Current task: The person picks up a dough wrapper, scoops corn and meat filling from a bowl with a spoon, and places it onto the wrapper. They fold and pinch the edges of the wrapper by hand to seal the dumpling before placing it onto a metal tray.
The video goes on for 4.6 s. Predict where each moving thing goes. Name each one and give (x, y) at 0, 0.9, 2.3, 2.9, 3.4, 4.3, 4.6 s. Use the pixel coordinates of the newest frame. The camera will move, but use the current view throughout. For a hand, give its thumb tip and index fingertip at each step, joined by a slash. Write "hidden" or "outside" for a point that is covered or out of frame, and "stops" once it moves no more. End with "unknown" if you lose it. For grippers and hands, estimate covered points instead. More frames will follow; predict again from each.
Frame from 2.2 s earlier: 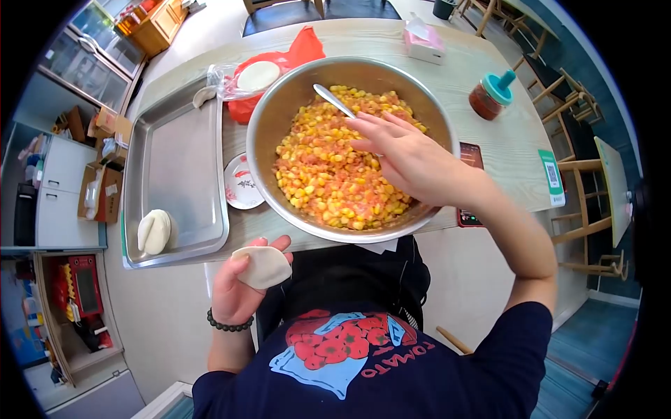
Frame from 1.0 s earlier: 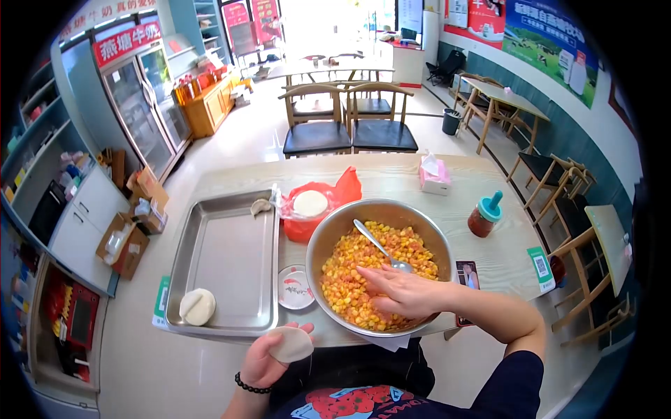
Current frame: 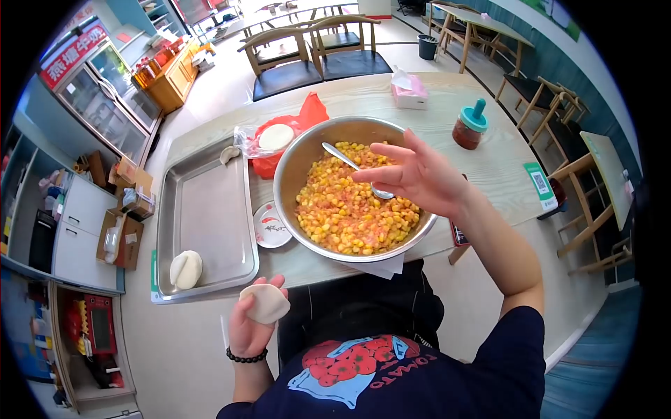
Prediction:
round white dumpling wrapper: (265, 303) (283, 302) (313, 285) stops
left hand: (247, 298)/(262, 278) (264, 296)/(280, 277) (292, 274)/(309, 251) (289, 273)/(308, 251) stops
right hand: (404, 131)/(370, 149) (550, 389)/(450, 337) (398, 272)/(394, 259) (397, 271)/(392, 260) unknown

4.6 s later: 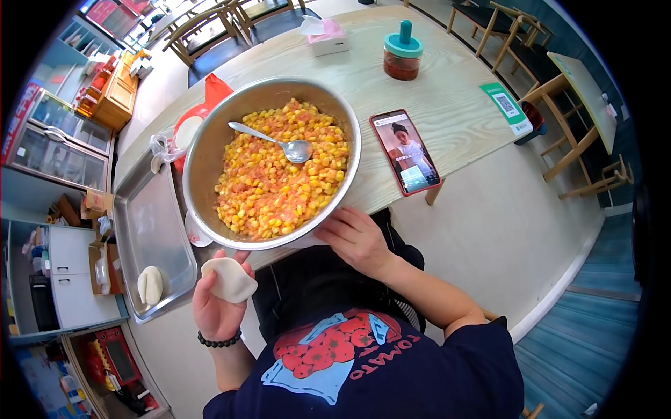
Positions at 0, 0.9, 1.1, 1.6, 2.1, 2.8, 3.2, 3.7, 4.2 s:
round white dumpling wrapper: (229, 280) (216, 294) (215, 289) (219, 281) (222, 289) (218, 292) (191, 256) (206, 289) (246, 180)
metal spoon: (272, 140) (279, 144) (287, 145) (248, 96) (293, 147) (285, 191) (288, 166) (294, 205) (286, 152)
left hand: (204, 276)/(218, 248) (199, 289)/(209, 268) (199, 286)/(211, 267) (204, 276)/(221, 255) (201, 284)/(224, 260) (186, 281)/(215, 256) (158, 252)/(188, 223) (173, 278)/(205, 257) (208, 166)/(244, 145)
right hand: (333, 241)/(321, 231) (260, 138)/(256, 141) (263, 137)/(259, 140) (272, 92)/(251, 91) (321, 149)/(298, 144) (306, 187)/(299, 193) (306, 160)/(294, 160) (318, 200)/(308, 204) (330, 160)/(298, 153)

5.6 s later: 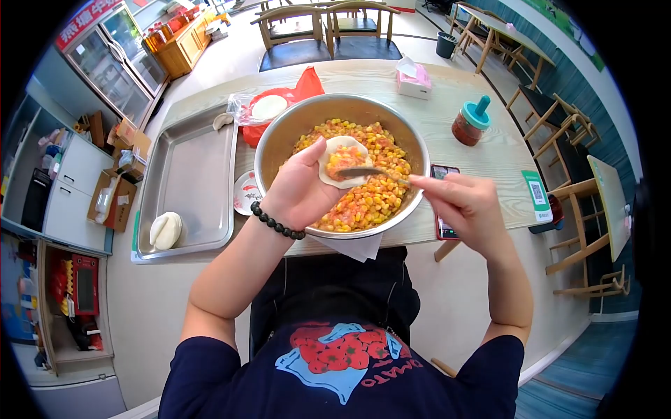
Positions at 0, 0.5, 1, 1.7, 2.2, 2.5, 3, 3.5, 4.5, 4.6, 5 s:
round white dumpling wrapper: (344, 162) (345, 176) (335, 164) (320, 151) (329, 161) (322, 159) (366, 244) (281, 256) (213, 264) (219, 263) (244, 237)
metal spoon: (386, 175) (385, 176) (394, 171) (407, 169) (389, 179) (398, 176) (402, 186) (400, 187) (417, 193) stops
left hand: (321, 137)/(353, 137) (321, 145)/(359, 149) (305, 140)/(344, 138) (289, 132)/(325, 126) (299, 138)/(336, 134) (298, 140)/(331, 137) (313, 171)/(405, 200) (238, 295)/(407, 320) (185, 247)/(216, 236) (193, 244)/(228, 238) (248, 250)/(257, 220)
right hand: (432, 199)/(417, 181) (431, 188)/(415, 173) (446, 190)/(428, 174) (448, 195)/(433, 179) (433, 202)/(422, 185) (438, 197)/(427, 182) (430, 202)/(421, 191) (429, 204)/(418, 192) (239, 271)/(216, 262) (238, 269)/(221, 265) (283, 246)/(279, 235)

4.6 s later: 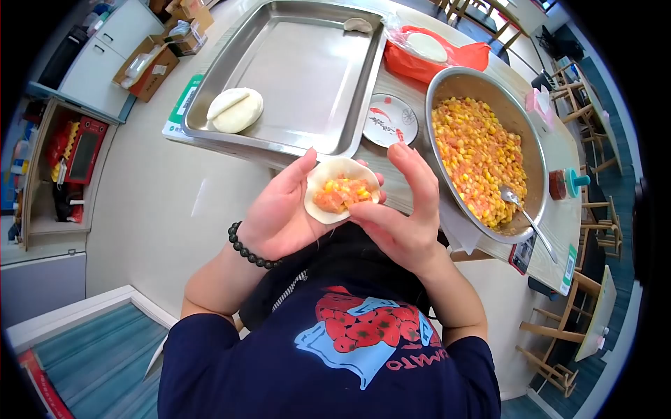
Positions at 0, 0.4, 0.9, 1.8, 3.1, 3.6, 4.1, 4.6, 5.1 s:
round white dumpling wrapper: (342, 191) (447, 194) (524, 226) (511, 239) (503, 242) (503, 243) (508, 249) (511, 247) (505, 252)
left hand: (312, 148)/(368, 164) (453, 215)/(464, 182) (523, 251)/(536, 211) (515, 250)/(515, 239) (511, 255)/(512, 250) (512, 239)/(515, 240) (515, 243)/(518, 239) (513, 238)/(516, 237) (505, 240)/(514, 241)
right hand: (362, 209)/(360, 199) (478, 229)/(498, 222) (523, 245)/(539, 247) (517, 259)/(536, 261) (506, 261)/(524, 262) (502, 265)/(521, 259) (509, 265)/(526, 264) (511, 264)/(528, 261) (510, 257)/(524, 258)

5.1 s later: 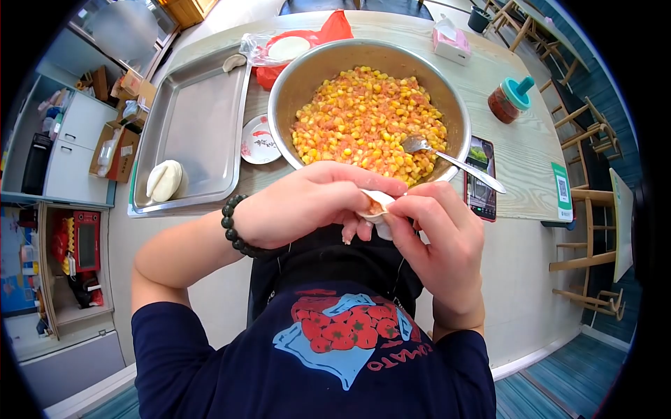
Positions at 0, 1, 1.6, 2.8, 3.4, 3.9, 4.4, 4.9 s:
round white dumpling wrapper: (377, 212) (354, 221) (358, 223) (306, 169) (316, 196) (320, 211) (321, 220) (321, 222)
left hand: (366, 199)/(401, 193) (349, 183)/(392, 185) (348, 177)/(389, 197) (277, 131)/(321, 111) (315, 146)/(370, 148) (328, 157)/(382, 175) (321, 149)/(393, 192) (317, 149)/(389, 193)
right hand: (392, 214)/(401, 208) (368, 207)/(376, 196) (367, 213)/(376, 201) (341, 189)/(353, 171) (351, 198)/(355, 185) (344, 219)/(340, 203) (349, 227)/(337, 216) (340, 226)/(332, 217)

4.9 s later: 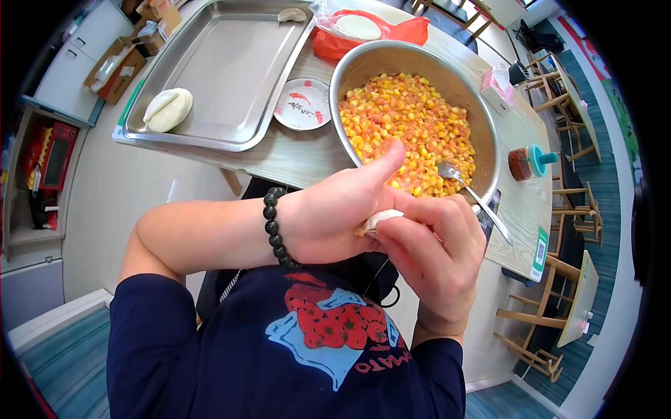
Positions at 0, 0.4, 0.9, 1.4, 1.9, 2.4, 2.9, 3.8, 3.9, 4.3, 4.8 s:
round white dumpling wrapper: (382, 222) (375, 227) (380, 211) (370, 189) (361, 187) (191, 58) (293, 26) (310, 21) stops
left hand: (391, 145)/(442, 215) (390, 137)/(442, 214) (370, 133)/(428, 193) (362, 127)/(413, 149) (351, 115)/(409, 147) (182, 56)/(209, 49) (299, 28)/(294, 25) (401, 98)/(435, 96) (406, 90)/(439, 79) (262, 80)/(289, 49) (143, 114)/(167, 86)
right hand: (391, 231)/(397, 221) (379, 233)/(384, 222) (379, 245)/(412, 191) (396, 208)/(413, 203) (370, 211)/(406, 183) (279, 208)/(319, 122) (336, 252)/(375, 205) (434, 252)/(459, 235) (451, 251)/(476, 235) (461, 188)/(464, 182) (420, 180)/(415, 171)

